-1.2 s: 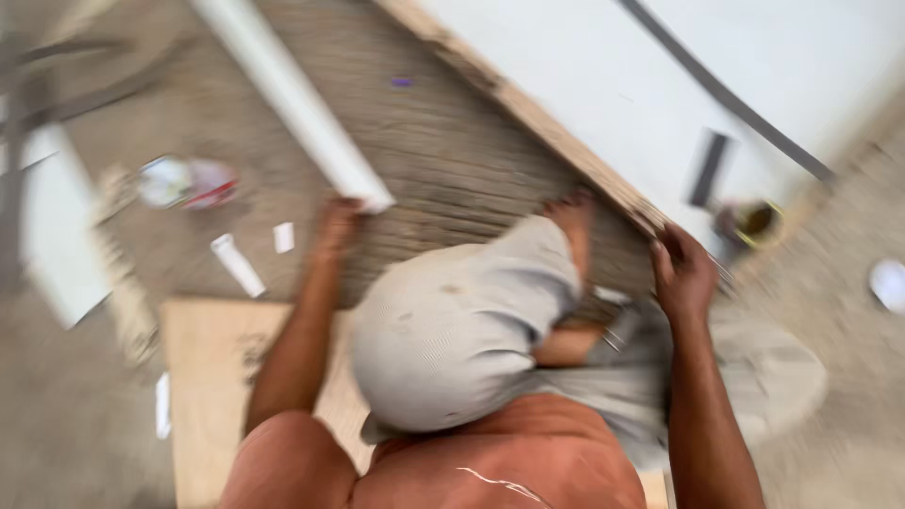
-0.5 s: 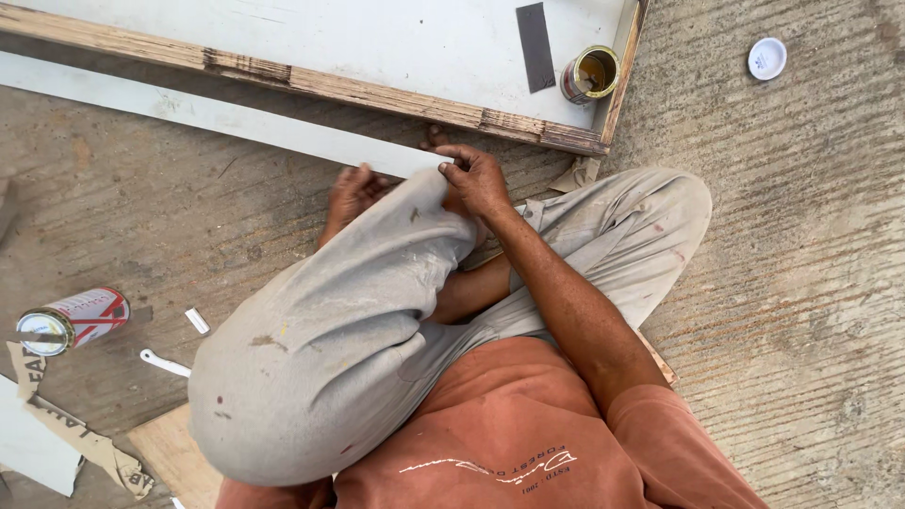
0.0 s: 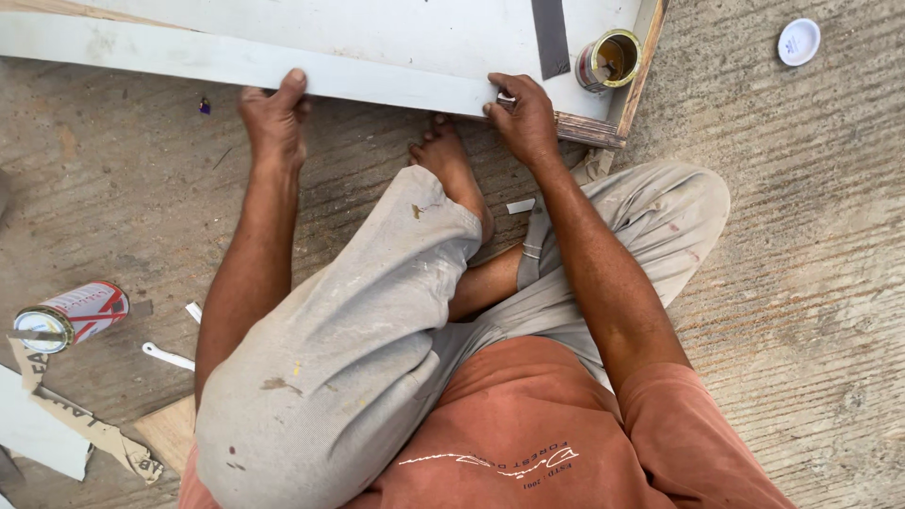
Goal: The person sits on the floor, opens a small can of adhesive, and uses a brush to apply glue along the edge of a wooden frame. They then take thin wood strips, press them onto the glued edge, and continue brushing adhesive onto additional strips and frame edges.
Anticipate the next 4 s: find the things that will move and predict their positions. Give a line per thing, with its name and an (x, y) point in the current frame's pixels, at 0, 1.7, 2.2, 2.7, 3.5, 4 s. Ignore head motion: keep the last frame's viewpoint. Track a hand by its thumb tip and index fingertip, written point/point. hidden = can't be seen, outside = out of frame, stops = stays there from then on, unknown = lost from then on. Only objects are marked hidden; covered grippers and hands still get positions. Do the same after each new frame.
long white laminate strip: (233, 61) (338, 73) (331, 77) (263, 61) (234, 52) (5, 91)
right hand: (482, 112)/(486, 80) (494, 115)/(504, 75) (493, 115)/(503, 76) (342, 65)/(341, 17) (289, 57)/(306, 37) (278, 58)/(291, 36)

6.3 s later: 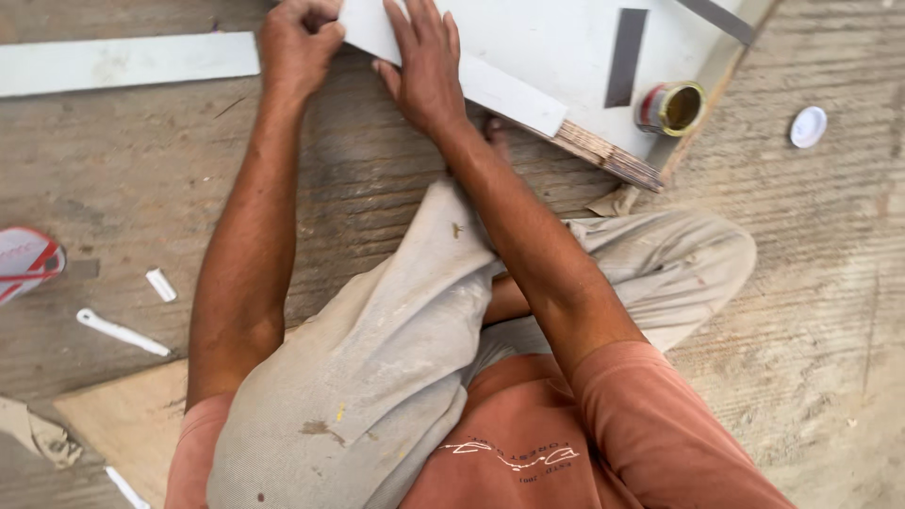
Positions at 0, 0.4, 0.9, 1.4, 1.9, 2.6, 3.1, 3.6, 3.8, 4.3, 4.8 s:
short laminate strip, white with gray-brown back: (460, 73) (434, 65) (449, 76) (450, 74) (448, 69) (453, 53) (471, 78) (520, 58) (529, 32) outside outside
tall red and white adhesive can: (20, 263) (20, 263) (20, 263) (20, 263) (20, 263) (20, 263) outside (6, 249) (133, 183) (333, 109) (329, 113)
round white and gold can lid: outside outside outside outside outside outside outside outside (104, 192) (332, 109) (330, 115)
small flat metal blade: outside outside outside outside outside outside outside outside (99, 199) (325, 105) (320, 118)
left hand: (351, 7)/outside (340, 15)/outside (337, 25)/(336, 6) (337, 22)/(336, 3) (420, 61)/(422, 41) (363, 112)/(388, 84) (29, 260)/outside (26, 253)/outside (170, 197)/(36, 172) (352, 156)/(297, 66) (325, 84)/(308, 61)

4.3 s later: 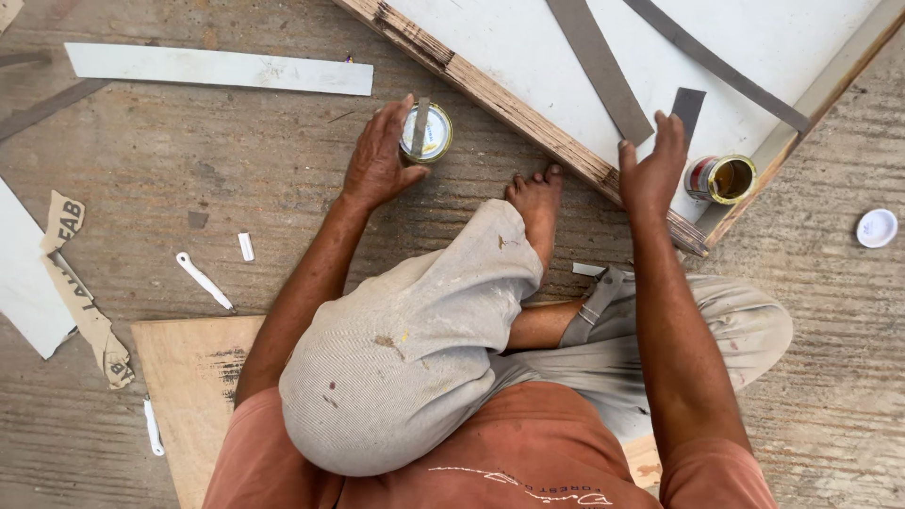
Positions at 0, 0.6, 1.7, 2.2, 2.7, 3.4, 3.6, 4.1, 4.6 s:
tall red and white adhesive can: (424, 136) (421, 137) (418, 141) (411, 149) (408, 138) (415, 129) (417, 126) (443, 137) (427, 136)
small flat metal blade: (420, 127) (413, 136) (411, 141) (409, 154) (405, 126) hidden hidden hidden hidden
left hand: (429, 177)/(407, 95) (424, 113)/(415, 95) (419, 137)/(411, 136) (413, 164)/(402, 161) (415, 155)/(390, 112) (458, 119)/(450, 70) (460, 92)/(455, 60) (437, 153)/(432, 85) (424, 163)/(419, 92)
right hand: (625, 145)/(663, 113) (421, 180)/(449, 99) (413, 172)/(431, 106) (407, 177)/(419, 111) (396, 171)/(414, 98) (432, 134)/(444, 81) (439, 117)/(445, 78) (409, 157)/(429, 79) (401, 162)/(422, 77)

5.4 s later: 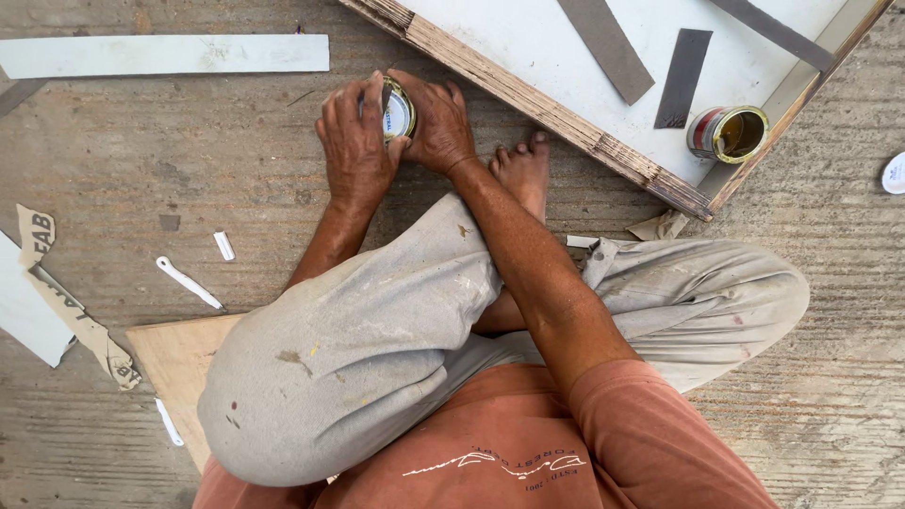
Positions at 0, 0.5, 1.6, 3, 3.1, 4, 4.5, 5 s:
tall red and white adhesive can: (394, 112) (396, 107) (402, 118) (383, 112) (375, 107) (297, 148) stops
round white and gold can lid: (393, 110) (391, 99) (410, 152) (382, 108) (291, 155) stops
small flat metal blade: hidden (380, 119) hidden hidden (286, 152) stops
left hand: (404, 142)/(374, 77) (409, 155)/(408, 148) (421, 191)/(423, 178) (367, 84)/(373, 64) (352, 71)/(345, 35) (298, 73)/outside (546, 70)/(569, 38) (613, 114)/(596, 106)
right hand: (385, 151)/(395, 74) (387, 143)/(400, 68) (396, 136)/(406, 76) (362, 136)/(379, 49) (375, 138)/(401, 41) (673, 178)/(751, 131) stops

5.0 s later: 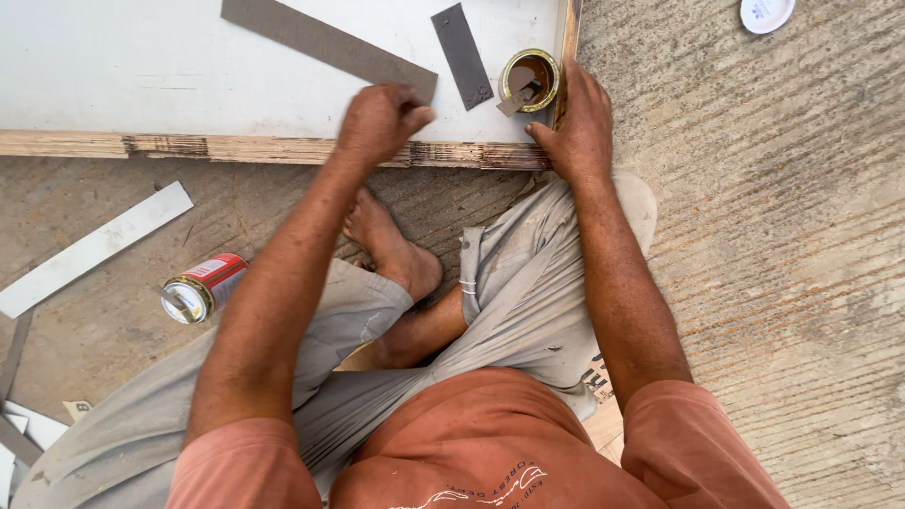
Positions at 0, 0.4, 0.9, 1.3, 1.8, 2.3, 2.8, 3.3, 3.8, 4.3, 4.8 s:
short laminate strip, white with gray-brown back: (330, 45) (330, 45) (330, 45) (330, 45) (330, 45) (330, 45) (346, 53) (364, 43) (360, 99) (347, 125) (338, 130)
small open glue can: (530, 81) (529, 77) (506, 93) (481, 116) (464, 139) (367, 202) (364, 212) stops
small gray glue spreader: (518, 99) (515, 85) (486, 96) (467, 130) (429, 140) (355, 196) (352, 205) (356, 202) (354, 207) stops
left hand: (431, 117)/(418, 115) (530, 90)/(516, 76) (490, 103)/(484, 93) (469, 128)/(461, 110) (415, 130)/(414, 121) (346, 192)/(346, 186) (348, 207)/(346, 196) (347, 197)/(352, 193) (348, 200)/(351, 194) (357, 197)/(358, 190) (363, 202)/(360, 194)
right hand: (525, 133)/(574, 59) (528, 133)/(554, 48) (513, 118)/(527, 37) (493, 138)/(503, 46) (481, 152)/(461, 73) (388, 222)/(343, 150) (399, 107)/(386, 64) (410, 97)/(410, 28) (432, 167)/(429, 125) (399, 193)/(396, 165) (394, 199)/(389, 166)

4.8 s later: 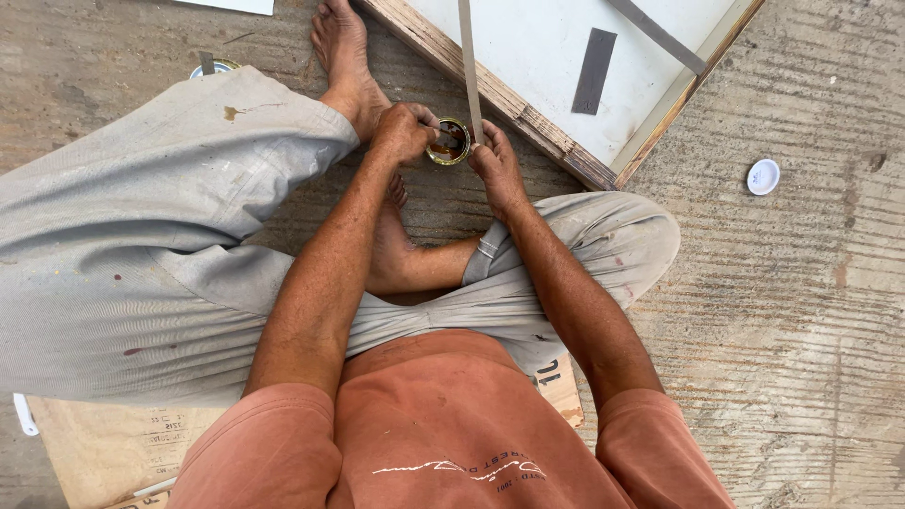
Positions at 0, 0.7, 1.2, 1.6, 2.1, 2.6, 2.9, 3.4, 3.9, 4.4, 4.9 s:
short laminate strip, white with gray-brown back: (468, 59) (487, 56) (516, 56) (479, 65) (439, 94) (441, 100) (439, 99) (445, 68) stops
small gray glue spreader: (443, 136) (423, 123) (418, 93) (418, 107) (422, 105) (428, 92) (429, 88) (431, 80) (419, 58) (422, 108) (441, 109)
left hand: (440, 133)/(438, 125) (400, 111)/(402, 99) (382, 68)/(384, 60) (390, 85)/(390, 77) (388, 79)/(388, 56) (405, 77)/(402, 72) (406, 81)/(402, 74) (407, 72)/(403, 68) (380, 51)/(372, 43) (412, 94)/(404, 90) (425, 94)/(422, 91)
right hand: (473, 147)/(476, 120) (486, 141)/(505, 110) (506, 134)/(530, 102) (500, 158)/(524, 116) (503, 169)/(508, 118) (493, 179)/(504, 130) (495, 175)/(504, 128) (500, 167)/(513, 116) (496, 146)/(509, 95) (492, 146)/(506, 99) (488, 148)/(504, 99)

